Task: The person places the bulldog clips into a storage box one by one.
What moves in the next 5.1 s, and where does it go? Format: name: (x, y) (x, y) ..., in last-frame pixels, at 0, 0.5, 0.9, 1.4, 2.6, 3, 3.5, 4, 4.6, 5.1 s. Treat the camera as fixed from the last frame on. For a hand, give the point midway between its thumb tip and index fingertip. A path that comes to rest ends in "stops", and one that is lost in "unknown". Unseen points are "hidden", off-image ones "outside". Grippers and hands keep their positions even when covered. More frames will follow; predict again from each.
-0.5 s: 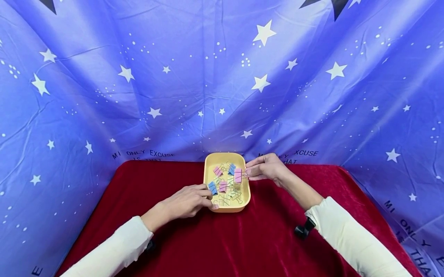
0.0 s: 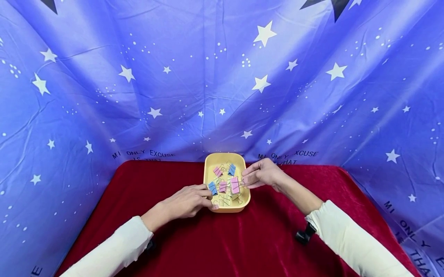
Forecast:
pink bulldog clip: (235, 185) (234, 194) (232, 198) (230, 201) stops
blue bulldog clip: hidden (274, 167) (274, 167) (274, 167) (274, 167) (274, 167) (274, 167) (275, 168) (275, 167) (264, 164)
right hand: (250, 180) (248, 187) (243, 192) (250, 188) (289, 174) (288, 168) (288, 162) (288, 164) (289, 163) (279, 159)

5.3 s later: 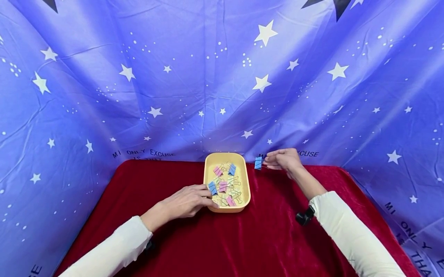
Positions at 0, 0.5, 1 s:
blue bulldog clip: (258, 163) (242, 164) hidden
right hand: (273, 157) (256, 157) unknown

